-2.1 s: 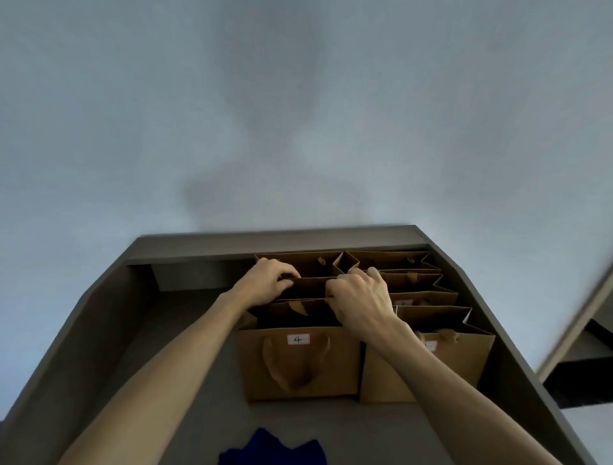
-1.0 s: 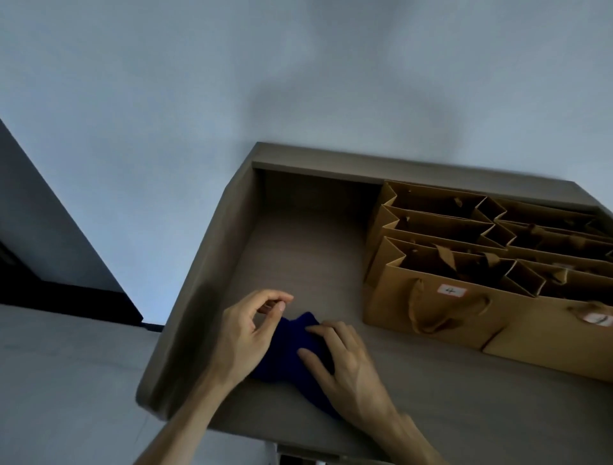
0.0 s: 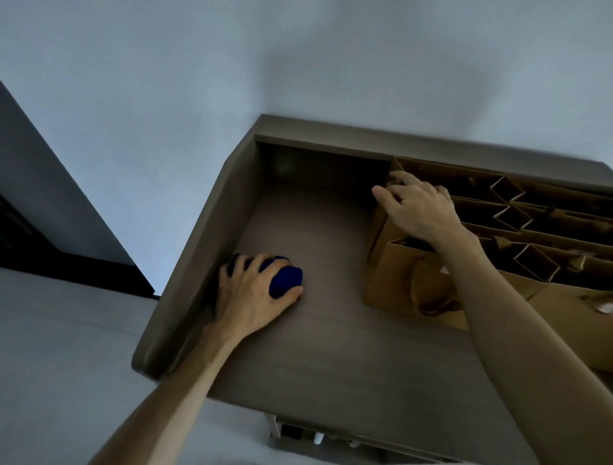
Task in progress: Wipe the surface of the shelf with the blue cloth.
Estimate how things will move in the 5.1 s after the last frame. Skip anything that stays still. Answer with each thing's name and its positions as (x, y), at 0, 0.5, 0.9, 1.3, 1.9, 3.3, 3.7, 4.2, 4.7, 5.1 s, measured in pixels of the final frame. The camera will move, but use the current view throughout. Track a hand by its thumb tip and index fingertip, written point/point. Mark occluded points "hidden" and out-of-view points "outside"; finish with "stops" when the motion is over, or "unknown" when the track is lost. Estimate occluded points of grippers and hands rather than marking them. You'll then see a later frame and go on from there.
blue cloth: (268, 278) (254, 342) (315, 254) (298, 304) (327, 200) (354, 348) (388, 356) (385, 360) (401, 293) (451, 119)
left hand: (299, 290)/(285, 263) (301, 361)/(285, 328) (355, 261)/(342, 239) (335, 322)/(330, 288) (362, 209)/(353, 188) (399, 378)/(389, 336) (388, 391)/(401, 329) (362, 395)/(385, 334) (356, 305)/(385, 268) (416, 131)/(449, 86)
right hand: (376, 187)/(381, 189) (378, 189)/(379, 192) (378, 190)/(379, 194) (376, 190)/(377, 195) (379, 189)/(375, 196) (373, 187)/(375, 187) (441, 256)/(424, 239) (411, 378)/(403, 337) (465, 312)/(456, 277) (490, 136)/(486, 110)

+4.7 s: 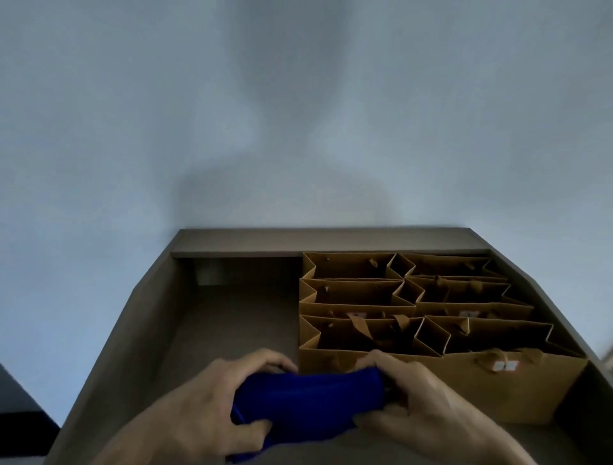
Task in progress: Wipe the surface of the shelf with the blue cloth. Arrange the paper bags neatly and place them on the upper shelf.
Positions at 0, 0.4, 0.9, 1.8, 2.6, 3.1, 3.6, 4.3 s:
blue cloth: (306, 407) (331, 223) (336, 224) (329, 229) stops
brown paper bag labeled 4: (369, 357) (369, 357) (369, 357) (369, 357) (291, 389) (307, 391) (356, 404) (358, 405)
brown paper bag labeled 7: (354, 299) (354, 299) (354, 299) (354, 299) (354, 299) (354, 299) (354, 299) (357, 320)
left hand: (265, 434)/(289, 381) (303, 238)/(320, 202) (310, 229)/(326, 208) (330, 339)/(339, 324) (238, 345)/(253, 336) (255, 362)/(270, 351) (315, 384)/(326, 370) (322, 306)/(329, 300)
right hand: (361, 417)/(346, 381) (360, 235)/(351, 216) (362, 233)/(351, 219) (403, 320)/(389, 311) (321, 339)/(305, 334) (337, 361)/(324, 352) (399, 384)/(385, 373) (386, 300)/(377, 296)

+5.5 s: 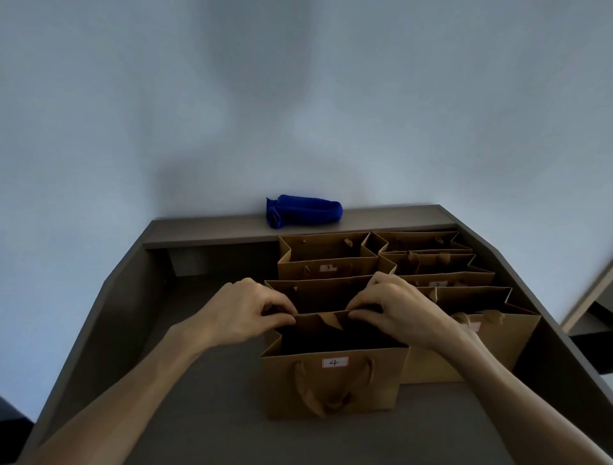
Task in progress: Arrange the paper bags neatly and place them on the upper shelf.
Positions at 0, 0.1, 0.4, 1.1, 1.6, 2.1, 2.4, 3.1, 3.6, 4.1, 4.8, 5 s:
brown paper bag labeled 4: (333, 376) (325, 377) (287, 394) (335, 378) (334, 352) (334, 362) stops
brown paper bag labeled 1: (469, 340) (469, 340) (469, 340) (469, 340) (469, 340) (469, 340) (469, 350) (510, 299) (312, 251) (198, 319) (188, 384) (186, 383)
brown paper bag labeled 7: (322, 301) (314, 302) (277, 311) (324, 299) (326, 281) (338, 286) stops
left hand: (292, 320)/(300, 311) (282, 318)/(292, 312) (245, 329)/(256, 324) (296, 316)/(305, 311) (295, 294)/(303, 289) (396, 300)/(394, 290) (453, 317)/(451, 301) (473, 242)/(479, 241) (251, 191)/(261, 188) (84, 328)/(88, 323) (102, 389)/(100, 393) (112, 374)/(122, 370)
right hand: (352, 311)/(342, 306) (345, 311)/(335, 307) (310, 319)/(300, 315) (358, 312)/(349, 308) (354, 287)/(347, 282) (471, 291)/(458, 289) (503, 318)/(486, 310) (568, 243)/(546, 228) (355, 186)/(337, 173) (186, 288)/(183, 275) (185, 367)/(189, 362) (194, 364)/(192, 350)

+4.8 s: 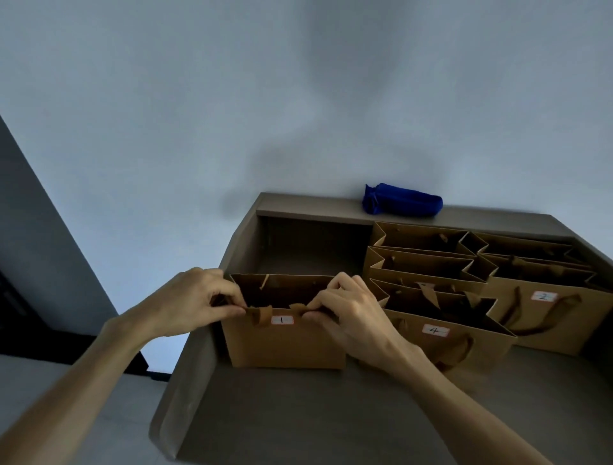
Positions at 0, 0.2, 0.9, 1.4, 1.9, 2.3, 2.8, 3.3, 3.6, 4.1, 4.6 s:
brown paper bag labeled 2: (539, 313) (539, 313) (539, 313) (540, 311) (586, 311) (604, 286) (550, 205) (325, 211) (296, 255) (293, 270) (296, 264)
left hand: (245, 312)/(245, 314) (261, 300)/(260, 302) (477, 287)/(477, 288) (529, 279)/(525, 273) (555, 255)/(556, 256) (569, 233)/(572, 232) (502, 153)/(509, 152) (287, 170)/(296, 168) (262, 230)/(271, 227) (263, 263)/(271, 263) (365, 249)/(374, 247)
right hand: (308, 311)/(307, 309) (316, 310)/(310, 300) (548, 303)/(539, 296) (595, 281)/(575, 281) outside outside (612, 146)/(589, 151) (360, 171)/(352, 175) (326, 229)/(320, 227) (326, 260)/(319, 258) (448, 248)/(441, 244)

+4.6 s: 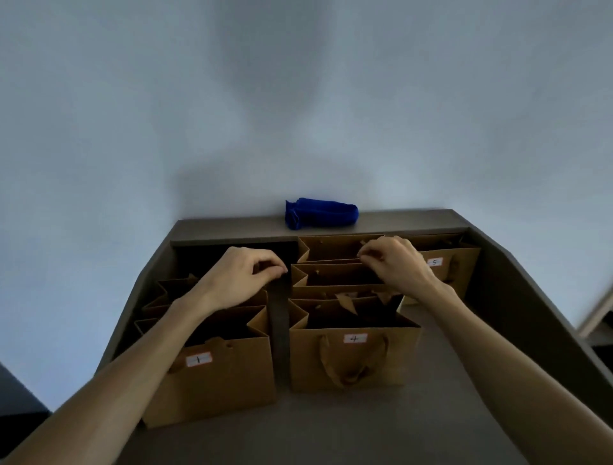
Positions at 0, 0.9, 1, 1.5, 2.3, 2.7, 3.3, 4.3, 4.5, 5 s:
brown paper bag labeled 3: (333, 251) (333, 251) (352, 254) (350, 239) (247, 220) (214, 255) (217, 272) (211, 262) stops
left hand: (280, 270)/(290, 267) (329, 260)/(333, 254) (329, 257)/(333, 254) (324, 224)/(328, 221) (211, 195)/(220, 191) (178, 236)/(188, 233) (182, 267)/(194, 267) (332, 281)/(340, 275) (332, 278)/(336, 273) (310, 272)/(314, 267)
right hand: (362, 256)/(357, 252) (367, 267)/(362, 265) (367, 260)/(361, 258) (396, 229)/(387, 224) (294, 200)/(286, 202) (260, 234)/(250, 232) (242, 261)/(249, 270) (376, 336)/(370, 331) (380, 322)/(371, 321) (388, 314)/(377, 316)

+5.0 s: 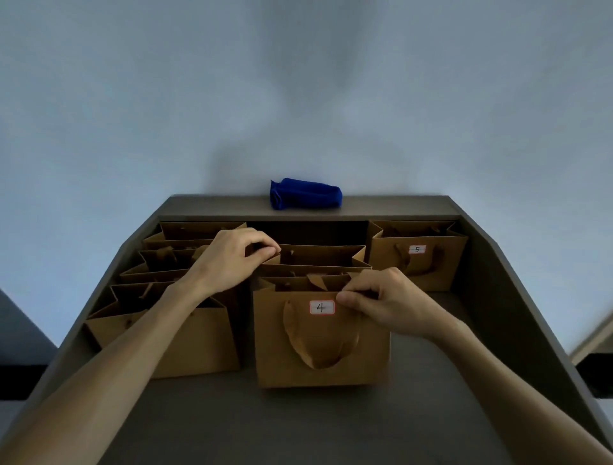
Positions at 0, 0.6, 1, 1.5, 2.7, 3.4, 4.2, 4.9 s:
brown paper bag labeled 4: (322, 334) (303, 367) stops
brown paper bag labeled 7: (316, 263) (316, 263) (314, 281) (309, 260) (283, 241) stops
brown paper bag labeled 5: (416, 260) (416, 260) (416, 260) (416, 260) (416, 260) (421, 265) (349, 256) (292, 289)
left hand: (273, 250)/(279, 246) (286, 258)/(292, 252) (283, 264)/(293, 259) (278, 241)/(287, 236) (346, 232)/(352, 227) (394, 237)/(392, 234) (307, 224)/(310, 220) (255, 270)/(261, 264)
right hand: (339, 295)/(332, 297) (347, 292)/(337, 289) (362, 267)/(353, 263) (358, 237)/(349, 236) (428, 248)/(421, 245) (454, 240)/(442, 238) (391, 223)/(380, 221) (323, 267)/(316, 262)

